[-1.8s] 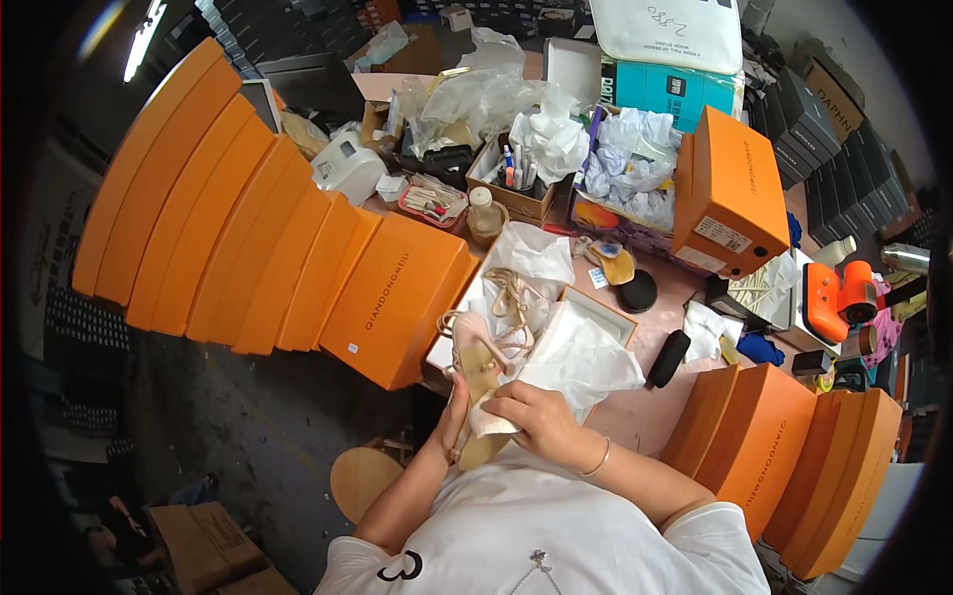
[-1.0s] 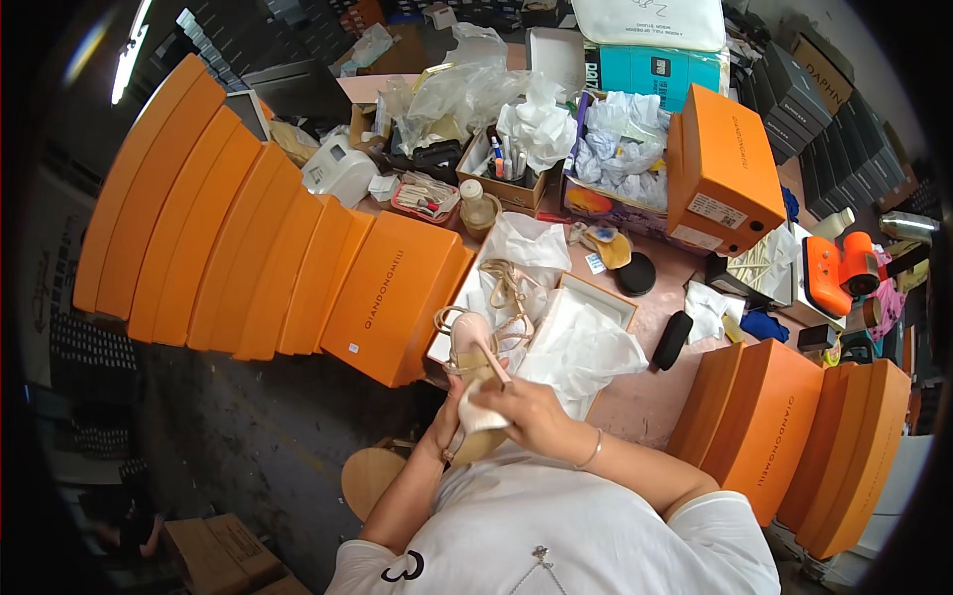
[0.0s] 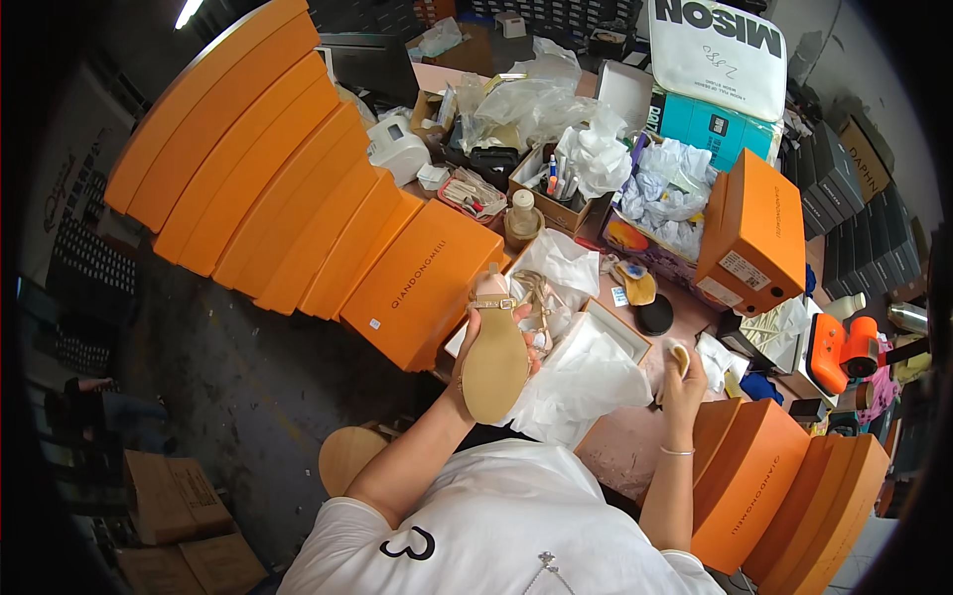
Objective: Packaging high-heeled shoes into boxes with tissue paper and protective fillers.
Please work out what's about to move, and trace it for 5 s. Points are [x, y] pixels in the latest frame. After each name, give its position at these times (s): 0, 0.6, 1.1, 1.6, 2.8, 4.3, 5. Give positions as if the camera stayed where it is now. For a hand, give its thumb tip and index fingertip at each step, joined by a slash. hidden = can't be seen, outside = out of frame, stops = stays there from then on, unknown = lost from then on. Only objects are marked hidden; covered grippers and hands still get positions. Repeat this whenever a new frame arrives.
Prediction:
beige high-heeled sandal: [494, 351] [487, 370] [484, 354] [422, 285] [391, 272] stops
yellowish rubber cleaning pad: [676, 358] [500, 379] [470, 414] hidden [655, 353] stops
left hand: [469, 308]/[526, 308] [467, 330]/[517, 331] [460, 329]/[512, 327] [430, 265]/[421, 257] [357, 265]/[367, 258] stops
right hand: [663, 358]/[666, 352] [519, 403]/[510, 379] [509, 412]/[500, 396] [664, 304]/[679, 281] [647, 199]/[655, 190] [664, 245]/[677, 233] [626, 204]/[636, 191]

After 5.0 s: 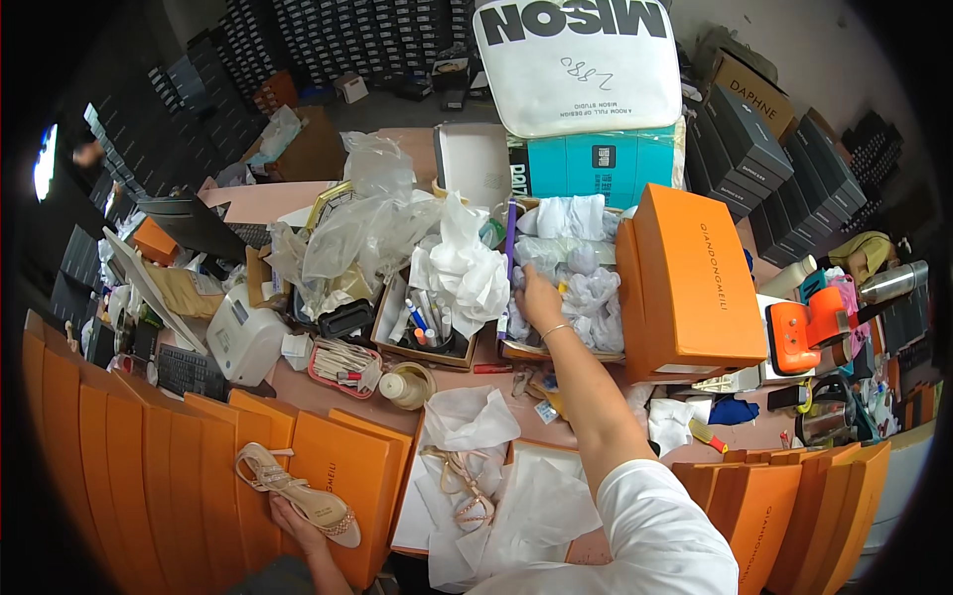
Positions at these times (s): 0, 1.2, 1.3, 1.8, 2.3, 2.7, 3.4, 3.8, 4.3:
white tissue paper filler: hidden [452, 493] [470, 520] [493, 530] [507, 531] [517, 526] [487, 519] [473, 507] [493, 522]
left hand: [270, 496]/[280, 479] [441, 549]/[372, 509] [466, 533]/[418, 500] [473, 567]/[459, 539] [432, 580]/[436, 549] [485, 549]/[517, 523] [462, 525]/[475, 491] [487, 527]/[484, 499] [461, 551]/[444, 524]
right hand: [518, 291]/[525, 269] [492, 474]/[495, 468] [498, 509]/[497, 502] [516, 540]/[514, 480] [547, 469]/[544, 428] [515, 462]/[502, 437] [503, 535]/[503, 524] [509, 516]/[507, 510] [544, 517]/[535, 524]

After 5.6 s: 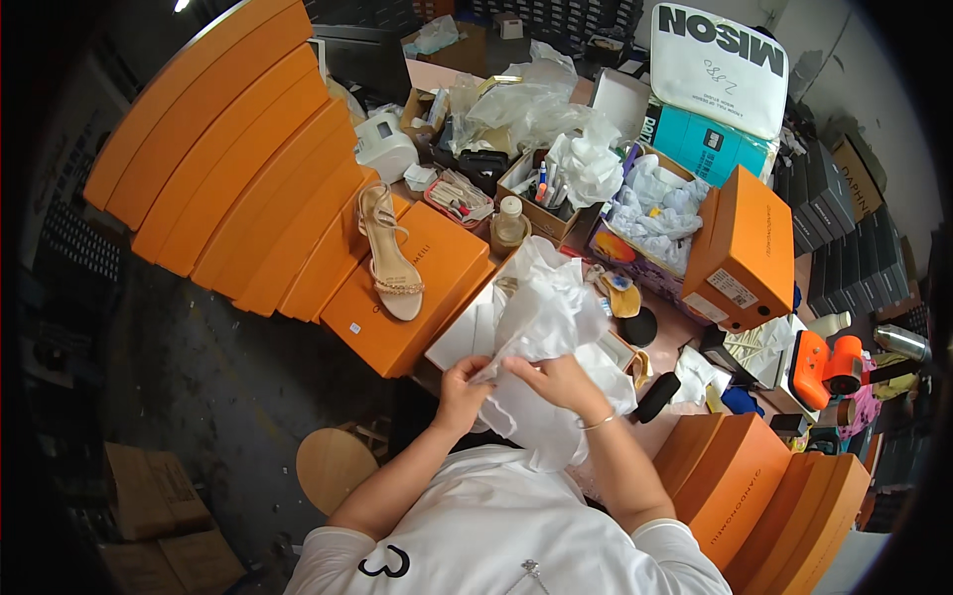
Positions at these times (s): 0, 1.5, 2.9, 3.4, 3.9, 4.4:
white tissue paper filler: [539, 345] [499, 363] [507, 408] [534, 404] [530, 376] [543, 346]
left hand: [493, 375]/[492, 363] [478, 379]/[473, 363] [446, 387]/[463, 369] [513, 379]/[523, 357] [469, 356]/[485, 340] [487, 329]/[493, 306]
right hand: [515, 368]/[541, 374] [491, 414]/[489, 399] [674, 284]/[672, 272] [529, 376]/[521, 322] [656, 222]/[666, 213] [619, 236]/[634, 252]

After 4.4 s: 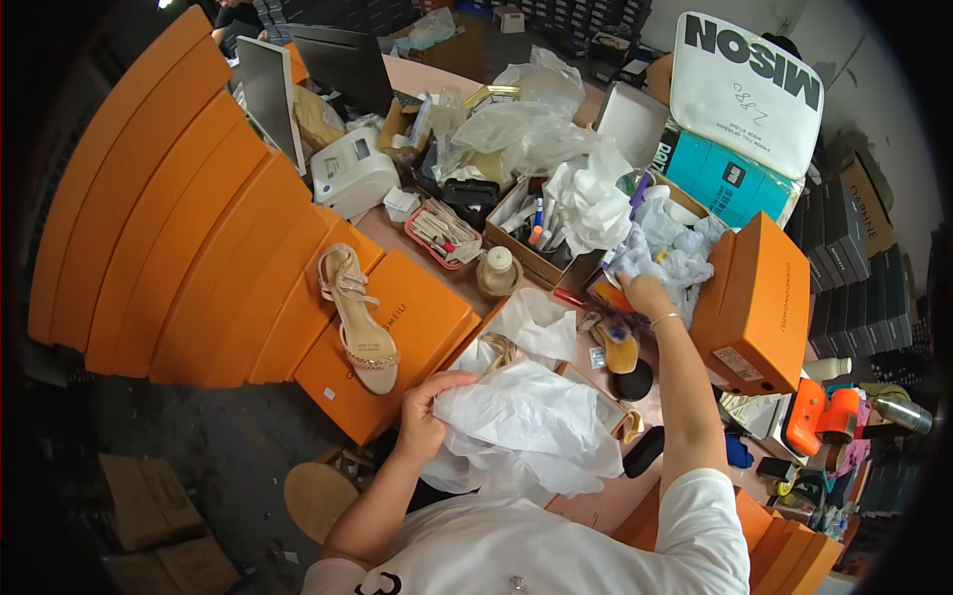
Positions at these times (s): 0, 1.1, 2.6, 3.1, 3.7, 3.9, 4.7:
white tissue paper filler: [524, 424] [526, 435] [488, 456] [481, 443] [478, 461] [472, 459] [456, 478]
left hand: [464, 403]/[471, 381] [473, 436]/[480, 374] [486, 463]/[499, 439] [467, 453]/[486, 420] [457, 480]/[479, 455] [464, 463]/[471, 436] [451, 472]/[452, 440]
right hand: [616, 275]/[631, 289] [552, 358]/[571, 355] [519, 438]/[506, 410] [504, 458]/[499, 426] [497, 472]/[491, 437] [506, 471]/[494, 443] [471, 503]/[476, 419]

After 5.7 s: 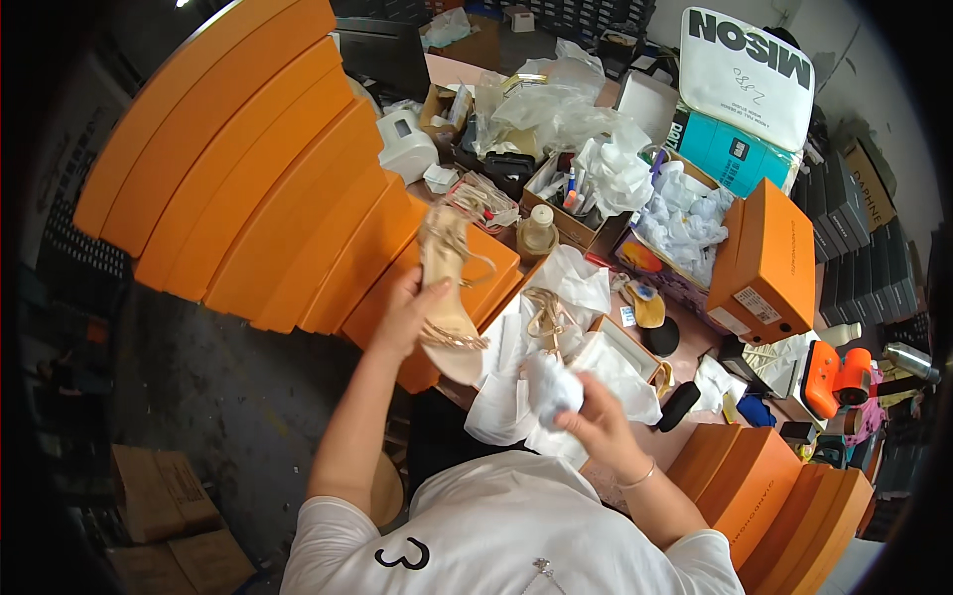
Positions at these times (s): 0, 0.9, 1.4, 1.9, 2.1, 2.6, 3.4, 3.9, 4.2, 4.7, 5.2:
beige high-heeled sandal: [448, 297] [521, 436] [502, 413] [518, 437] [511, 424] [511, 427] [506, 434] [664, 485] [684, 474] [658, 421] [616, 463]
white tissue paper filler: [552, 387] [518, 474] [514, 439] [520, 469] [514, 452] [507, 461] [481, 444] [694, 473] [682, 464] [660, 447] [634, 428]
white translucent shoe bag: [615, 372] [615, 372] [615, 372] [615, 372] [615, 372] [615, 372] [615, 372] [601, 409] [638, 396] [641, 327] [660, 360]
left hand: [447, 282]/[449, 273] [505, 409]/[525, 412] [473, 393]/[497, 392] [498, 410]/[520, 417] [487, 395]/[514, 401] [487, 397]/[512, 402] [527, 396]/[532, 419] [643, 407]/[658, 392] [605, 359]/[586, 365] [573, 347]/[569, 344] [591, 392]/[625, 377]
right hand: [553, 420]/[553, 373] [518, 494]/[513, 463] [515, 476]/[528, 424] [515, 491]/[521, 459] [525, 467]/[530, 440] [518, 472]/[519, 443] [548, 478]/[531, 430] [650, 523]/[658, 470] [658, 509]/[644, 459] [655, 439]/[633, 414] [622, 501]/[627, 442]

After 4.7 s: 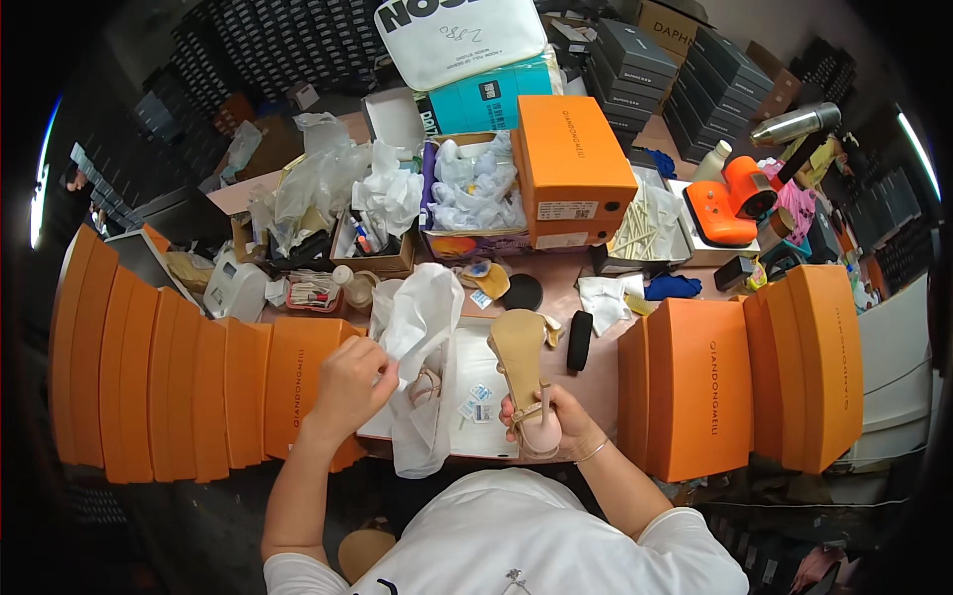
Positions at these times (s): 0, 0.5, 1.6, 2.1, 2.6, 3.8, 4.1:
beige high-heeled sandal: [523, 378] [508, 435] [554, 420] hidden hidden hidden hidden
beige high-heeled sandal: [426, 385] [426, 385] [426, 385] [409, 359] [432, 348] [456, 412] [511, 411]
white tissue paper filler: [550, 396] [511, 395] hidden hidden hidden hidden hidden
white translucent shoe bag: [420, 320] [471, 329] [552, 411] [581, 409] [581, 399] stops
white translucent shoe bag: [405, 304] [405, 304] [405, 304] [405, 304] [422, 278] [353, 223] [391, 255]
white foam wrapping sheet: [418, 439] [418, 439] [418, 439] [418, 439] [418, 439] [444, 438] [438, 455]
left hand: [389, 369]/[383, 369] [452, 389]/[468, 360] [550, 509]/[588, 487] [428, 368]/[414, 365] [445, 393]/[421, 352] [337, 259]/[336, 263] [390, 317]/[378, 321]
right hand: [537, 393]/[505, 384] [541, 464]/[523, 409] [519, 423]/[519, 400] [570, 411]/[584, 389] [503, 446]/[499, 414] [489, 461]/[477, 420] [530, 478]/[527, 416]

